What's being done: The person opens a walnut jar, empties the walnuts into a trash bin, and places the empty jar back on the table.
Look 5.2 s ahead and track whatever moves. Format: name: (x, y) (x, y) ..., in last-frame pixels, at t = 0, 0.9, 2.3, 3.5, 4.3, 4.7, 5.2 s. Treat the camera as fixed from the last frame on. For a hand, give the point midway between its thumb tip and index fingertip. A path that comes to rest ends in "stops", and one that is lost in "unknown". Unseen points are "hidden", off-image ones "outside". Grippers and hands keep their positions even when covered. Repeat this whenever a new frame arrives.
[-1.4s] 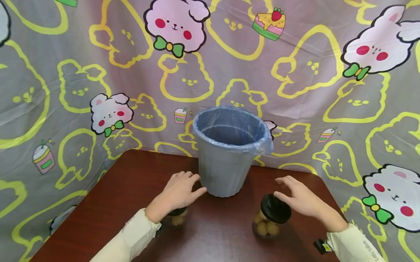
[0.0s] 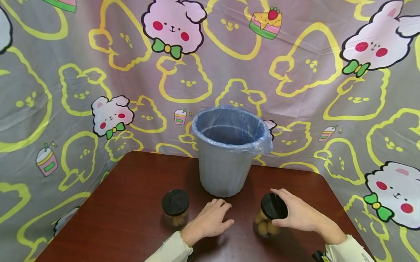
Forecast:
clear plastic jar of walnuts: (268, 220) (257, 209) (249, 204) (248, 208) stops
black round jar lid: (274, 207) (270, 197) (264, 191) (263, 193) (264, 196) stops
left hand: (233, 214) (235, 209) (243, 212) (243, 215) stops
right hand: (271, 205) (266, 195) (260, 189) (257, 189) (258, 192) (258, 189) (257, 193)

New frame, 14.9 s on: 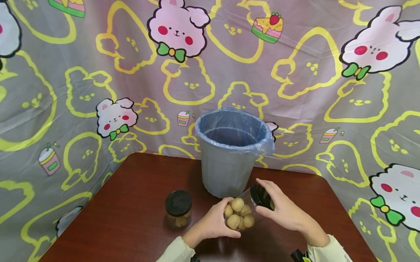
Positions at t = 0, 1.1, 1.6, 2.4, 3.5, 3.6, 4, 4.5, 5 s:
black round jar lid: (262, 197) (262, 200) (261, 198) (261, 197) (270, 193) (271, 193) (273, 192) (275, 192) (280, 193)
right hand: (256, 194) (254, 196) (253, 192) (253, 193) (262, 189) (264, 189) (266, 189) (270, 189) (276, 191)

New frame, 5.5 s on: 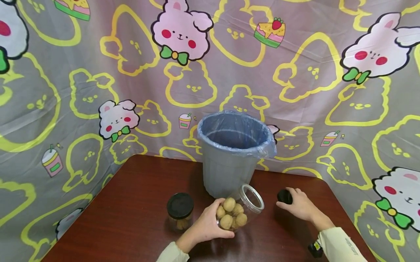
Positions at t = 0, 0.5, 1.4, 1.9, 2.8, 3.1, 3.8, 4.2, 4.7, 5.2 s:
clear plastic jar of walnuts: (240, 208) (240, 208) (240, 208) (239, 207) (239, 206) (238, 205) (236, 199) (229, 189) (219, 175) (204, 155)
black round jar lid: (285, 198) (288, 200) (286, 202) (286, 204) (287, 204) (287, 204) (288, 206) (292, 209) stops
right hand: (282, 196) (286, 199) (284, 202) (284, 203) (284, 204) (284, 204) (286, 201) (289, 196) (289, 181) (289, 164)

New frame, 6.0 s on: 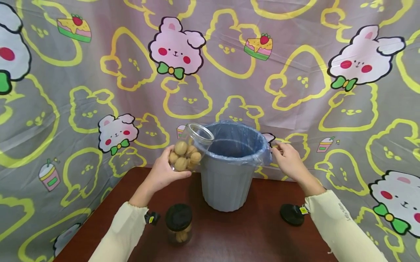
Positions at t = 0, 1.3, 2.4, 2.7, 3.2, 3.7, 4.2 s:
clear plastic jar of walnuts: (192, 148) (195, 135) (201, 128) (203, 128) (203, 129) (204, 129) (206, 130)
left hand: (184, 160) (188, 146) (191, 137) (191, 134) stops
right hand: (274, 145) (263, 142) stops

